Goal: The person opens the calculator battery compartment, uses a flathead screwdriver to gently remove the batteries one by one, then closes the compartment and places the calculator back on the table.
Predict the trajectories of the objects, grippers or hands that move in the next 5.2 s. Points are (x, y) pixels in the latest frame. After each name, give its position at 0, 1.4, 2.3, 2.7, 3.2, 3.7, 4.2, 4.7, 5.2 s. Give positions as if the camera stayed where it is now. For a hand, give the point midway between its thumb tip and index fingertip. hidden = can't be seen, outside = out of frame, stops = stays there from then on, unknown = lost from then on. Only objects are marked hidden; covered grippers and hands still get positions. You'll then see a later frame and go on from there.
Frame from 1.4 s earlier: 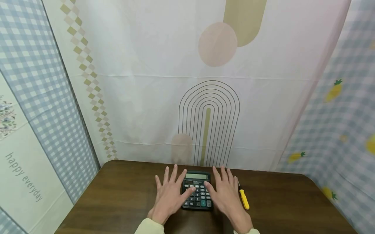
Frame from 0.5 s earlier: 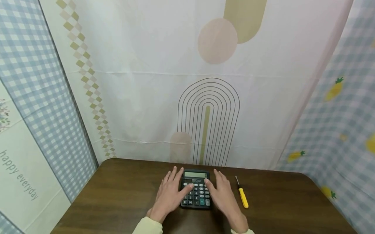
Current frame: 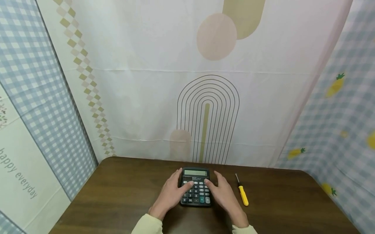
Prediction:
right hand: (212, 175) (211, 182) (210, 180) (213, 179) (215, 176) (215, 175) (215, 173) (217, 170) (218, 168)

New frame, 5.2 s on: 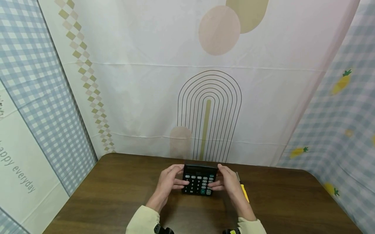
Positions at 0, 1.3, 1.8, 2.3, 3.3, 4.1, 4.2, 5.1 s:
black desktop calculator: (199, 180) (199, 181) (198, 180) (199, 180) (197, 185) (196, 187) stops
black battery cover: hidden (199, 180) (199, 179) (199, 181) (198, 187) (197, 189) stops
left hand: (185, 165) (190, 171) (188, 170) (188, 173) (187, 178) (186, 180) stops
right hand: (219, 166) (212, 170) (213, 170) (212, 173) (211, 178) (209, 180) stops

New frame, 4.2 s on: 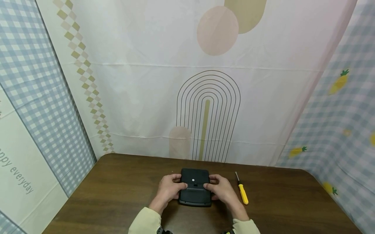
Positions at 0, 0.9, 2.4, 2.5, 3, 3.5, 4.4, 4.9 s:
right hand: (208, 180) (207, 181) (194, 186) (194, 187) (194, 187) (195, 187) (195, 185) (204, 179)

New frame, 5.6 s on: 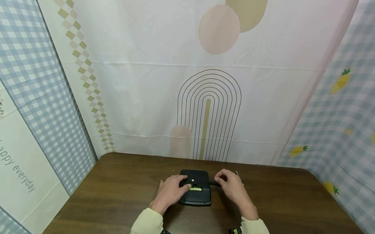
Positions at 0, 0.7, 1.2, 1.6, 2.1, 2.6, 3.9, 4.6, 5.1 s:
black battery cover: (215, 184) (220, 191) stops
yellow-handled screwdriver: (241, 181) (241, 181) (241, 181) (241, 181) (241, 184) (242, 187) hidden (245, 177) (247, 173)
right hand: (217, 178) (222, 183) (222, 186) (223, 186) (227, 182) (239, 179) unknown

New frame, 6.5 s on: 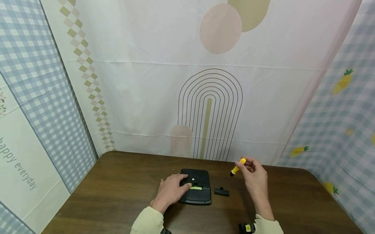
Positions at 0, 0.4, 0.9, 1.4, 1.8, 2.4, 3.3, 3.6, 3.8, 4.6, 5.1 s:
yellow-handled screwdriver: (235, 170) (226, 169) (218, 171) (213, 173) (213, 174) (214, 174) (217, 175) (214, 173) stops
right hand: (240, 160) (231, 159) (223, 161) (217, 164) (217, 164) (220, 164) (225, 165) (219, 164) stops

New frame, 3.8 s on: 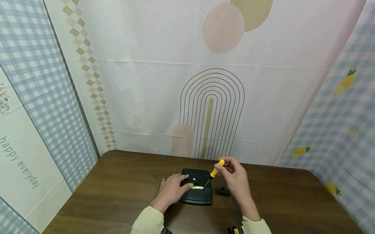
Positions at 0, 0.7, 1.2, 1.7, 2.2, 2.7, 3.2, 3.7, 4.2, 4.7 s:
yellow-handled screwdriver: (214, 173) (214, 173) (214, 173) (214, 173) (214, 173) (214, 172) (216, 172) (223, 169) (234, 167) (246, 168)
right hand: (218, 164) (218, 164) (218, 163) (218, 164) (218, 164) (219, 163) (220, 162) (229, 160) (240, 160) (252, 162)

